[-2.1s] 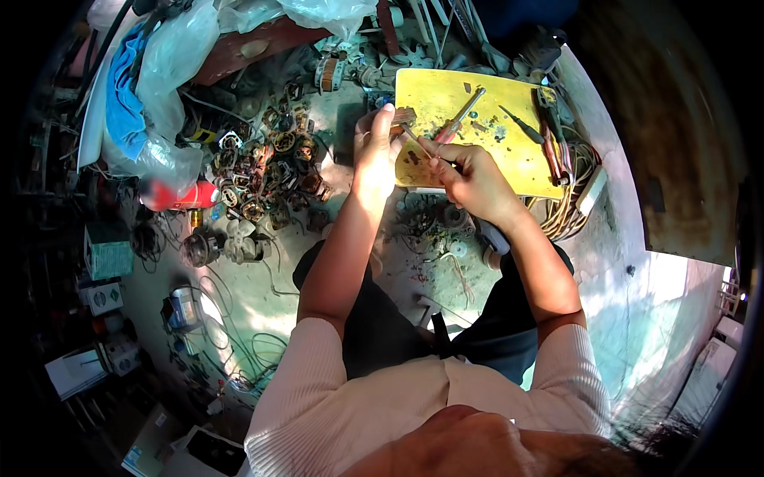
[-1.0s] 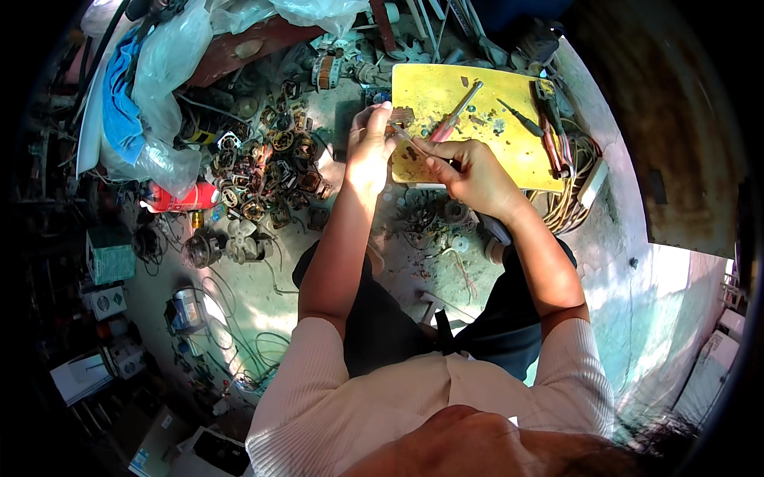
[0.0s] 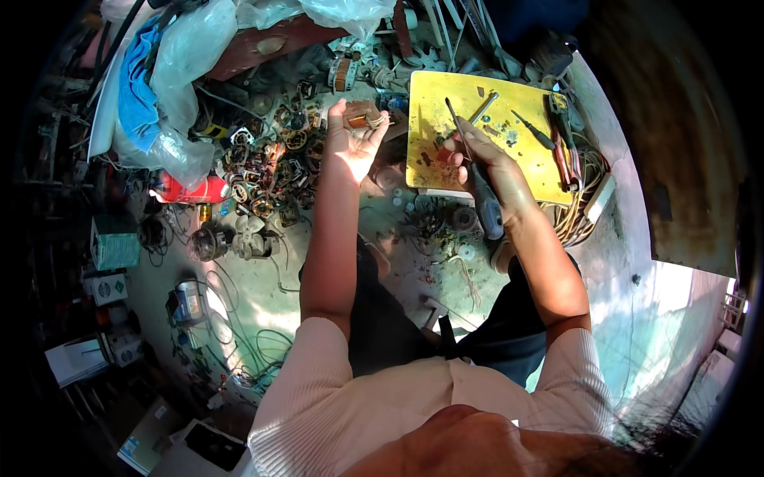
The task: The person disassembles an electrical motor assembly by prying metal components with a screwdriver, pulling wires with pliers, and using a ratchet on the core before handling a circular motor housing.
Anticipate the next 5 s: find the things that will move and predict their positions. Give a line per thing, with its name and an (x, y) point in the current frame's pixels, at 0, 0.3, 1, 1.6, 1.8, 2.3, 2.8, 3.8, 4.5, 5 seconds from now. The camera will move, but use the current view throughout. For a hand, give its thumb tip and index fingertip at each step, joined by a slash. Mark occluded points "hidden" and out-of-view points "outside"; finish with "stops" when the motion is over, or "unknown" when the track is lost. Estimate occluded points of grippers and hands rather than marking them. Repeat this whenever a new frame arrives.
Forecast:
small transformer with copper coil: (361, 116) (367, 119) (377, 132) (390, 135) (386, 137) (384, 128) (377, 134) (389, 134) (368, 130) (373, 129)
gray-handled flathead screwdriver: (475, 172) (457, 179) (443, 212) (446, 213) (454, 208) (441, 209) (445, 190) (442, 208) (442, 196) (457, 192)
left hand: (339, 99)/(357, 105) (340, 98)/(369, 98) (327, 98)/(386, 101) (351, 99)/(407, 109) (345, 96)/(400, 106) (348, 98)/(383, 101) (336, 110)/(366, 106) (353, 107)/(388, 107) (331, 111)/(363, 98) (332, 104)/(376, 97)
right hand: (471, 134)/(456, 122) (451, 154)/(431, 132) (425, 194)/(402, 172) (426, 190)/(403, 171) (434, 189)/(407, 173) (421, 190)/(401, 164) (432, 170)/(415, 141) (424, 188)/(400, 163) (425, 178)/(406, 150) (438, 164)/(425, 138)

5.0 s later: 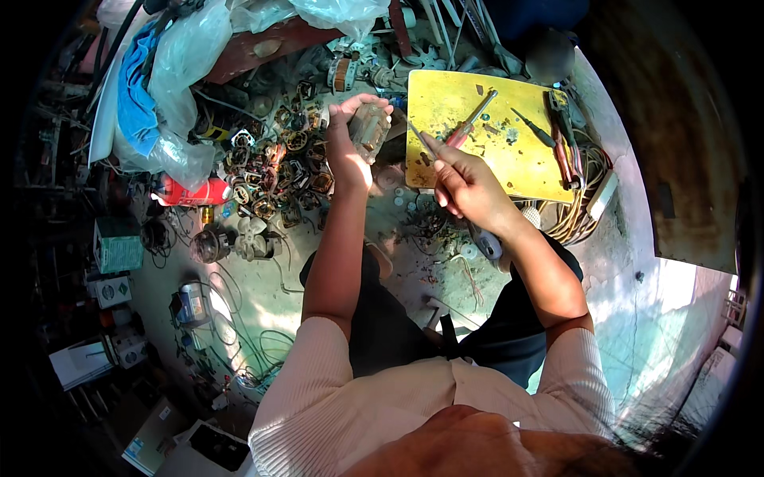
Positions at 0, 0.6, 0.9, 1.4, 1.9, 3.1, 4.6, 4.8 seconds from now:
small transformer with copper coil: (369, 130) (375, 136) (378, 132) (381, 136) (368, 131) (377, 140) (373, 137) (382, 142)
gray-handled flathead screwdriver: (455, 192) (440, 194) (438, 203) (436, 188) (438, 193) (450, 186) (436, 197) (437, 187)
left hand: (328, 106)/(372, 97) (333, 107)/(380, 102) (337, 110)/(379, 103) (340, 112)/(381, 102) (328, 105)/(377, 99) (342, 109)/(388, 106) (339, 121)/(375, 105) (353, 124)/(385, 108)
right hand: (435, 164)/(422, 138) (430, 188)/(406, 157) (422, 199)/(403, 164) (420, 182)/(406, 151) (432, 187)/(404, 155) (438, 179)/(418, 153) (424, 189)/(402, 159) (420, 176)/(408, 146)

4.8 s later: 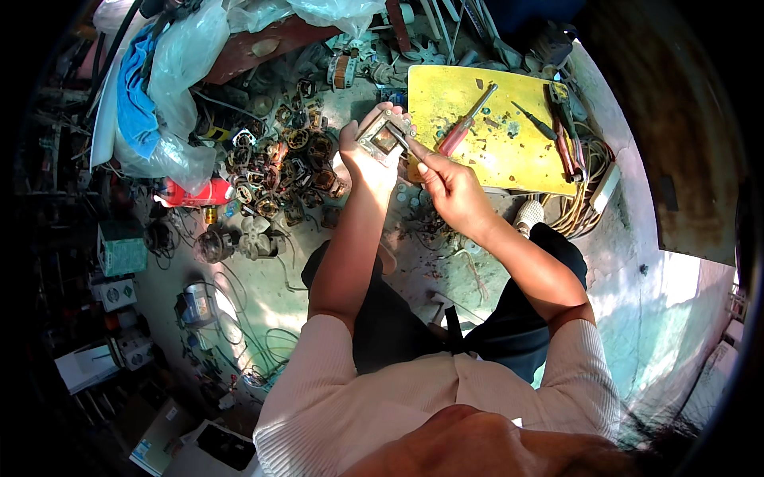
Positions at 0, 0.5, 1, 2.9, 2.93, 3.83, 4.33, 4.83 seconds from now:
small transformer with copper coil: (383, 137) (397, 143) (431, 112) (362, 113) (362, 114) (361, 118) (375, 115) (360, 118)
gray-handled flathead screwdriver: (439, 181) (458, 164) (483, 149) (426, 180) stops
left hand: (354, 120)/(386, 103) (364, 109)/(405, 111) (395, 109)/(402, 103) (332, 105)/(363, 99) (332, 105)/(364, 100) (327, 113)/(365, 107) (336, 108)/(368, 103) (332, 115)/(366, 107)
right hand: (422, 171)/(409, 141) (423, 156)/(416, 147) (453, 123)/(449, 128) (427, 173)/(404, 149) (432, 170)/(405, 148) (423, 181)/(402, 156) (425, 176)/(408, 148) (425, 179)/(405, 155)

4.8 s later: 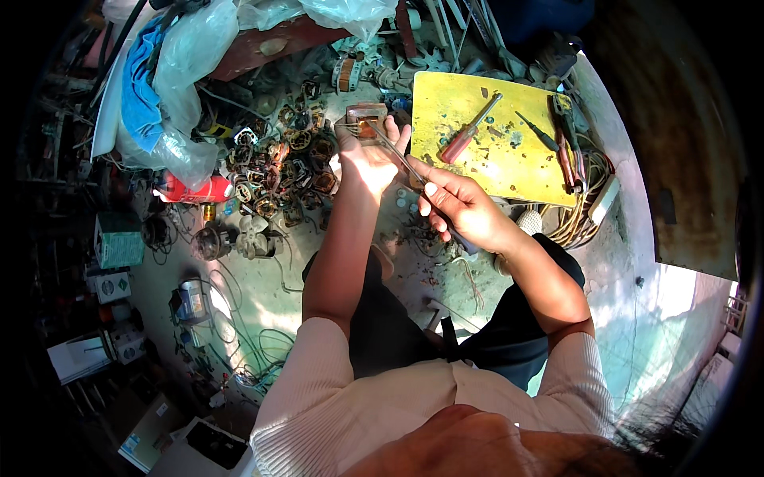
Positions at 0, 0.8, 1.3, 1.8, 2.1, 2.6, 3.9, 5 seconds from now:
small transformer with copper coil: (365, 122) (351, 119) (359, 120) (359, 122) (349, 121) (355, 123) (351, 121) (404, 147)
gray-handled flathead screwdriver: (426, 188) (489, 135) (416, 173) (414, 183) (451, 135) (414, 173) (446, 171) (465, 157)
left hand: (338, 118)/(371, 112) (323, 120)/(367, 110) (326, 120)/(371, 108) (326, 120)/(365, 113) (321, 129)/(365, 113) (325, 130)/(372, 110) (318, 101)/(359, 90) (361, 103)/(420, 112)
right hand: (428, 186)/(409, 161) (464, 145)/(485, 107) (422, 185)/(410, 154) (419, 196)/(401, 163) (442, 163)/(447, 121) (420, 184)/(423, 139) (441, 174)/(434, 154) (438, 170)/(439, 165)

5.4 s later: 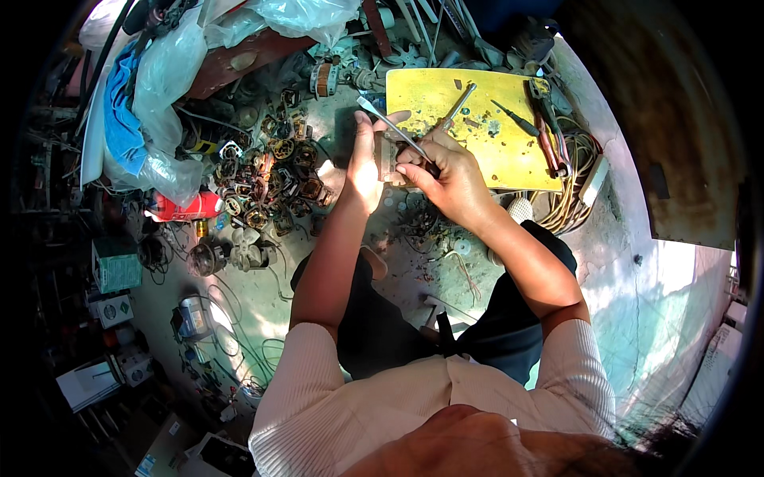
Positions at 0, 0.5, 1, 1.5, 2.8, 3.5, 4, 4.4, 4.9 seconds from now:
small transformer with copper coil: (388, 157) (367, 145) (358, 145) (337, 134) (356, 132) (381, 132) (433, 117) (433, 122) (422, 137)
gray-handled flathead screwdriver: (426, 161) (425, 144) (410, 187) (404, 198) (417, 162) (496, 130) (495, 119) stops
left hand: (352, 113)/(406, 114) (307, 113)/(385, 112) (302, 113)/(376, 109) (281, 115)/(351, 96) (308, 120)/(353, 98) (346, 122)/(384, 115) (381, 110)/(434, 120) (388, 109)/(426, 115) (416, 132)/(423, 116)
right hand: (407, 172)/(409, 162) (430, 154)/(411, 120) (420, 189)/(391, 155) (409, 199)/(375, 171) (426, 162)/(411, 121) (485, 121)/(485, 96) (450, 115)/(442, 106) (455, 114)/(444, 121) (448, 115)/(443, 111)

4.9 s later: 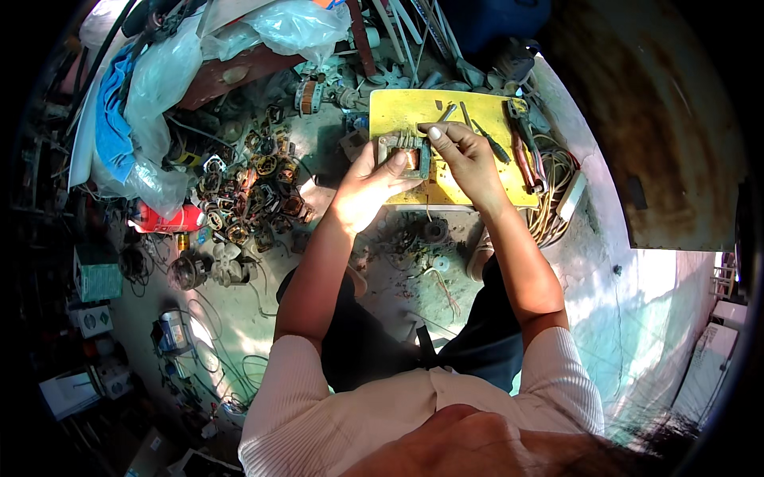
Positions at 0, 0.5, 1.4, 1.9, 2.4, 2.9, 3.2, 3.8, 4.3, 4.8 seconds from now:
small transformer with copper coil: (403, 156) (402, 159) (399, 157) (401, 158) (405, 162) (400, 163) (409, 157) (391, 143) (391, 141) (374, 133)
left hand: (398, 151)/(404, 136) (414, 166)/(403, 138) (411, 164)/(402, 138) (410, 166)/(397, 138) (413, 169)/(402, 140) (413, 170)/(405, 145) (411, 159)/(407, 138) (403, 153)/(389, 127) (402, 152)/(392, 126) (366, 141)/(369, 122)
right hand: (429, 135)/(424, 131) (423, 153)/(426, 149) (424, 145)/(426, 147) (425, 137)/(425, 132) (421, 145)/(424, 145) (414, 168)/(419, 165) (426, 133)/(425, 130) (409, 149)/(410, 144) (419, 140)/(413, 144) (432, 133)/(414, 141)

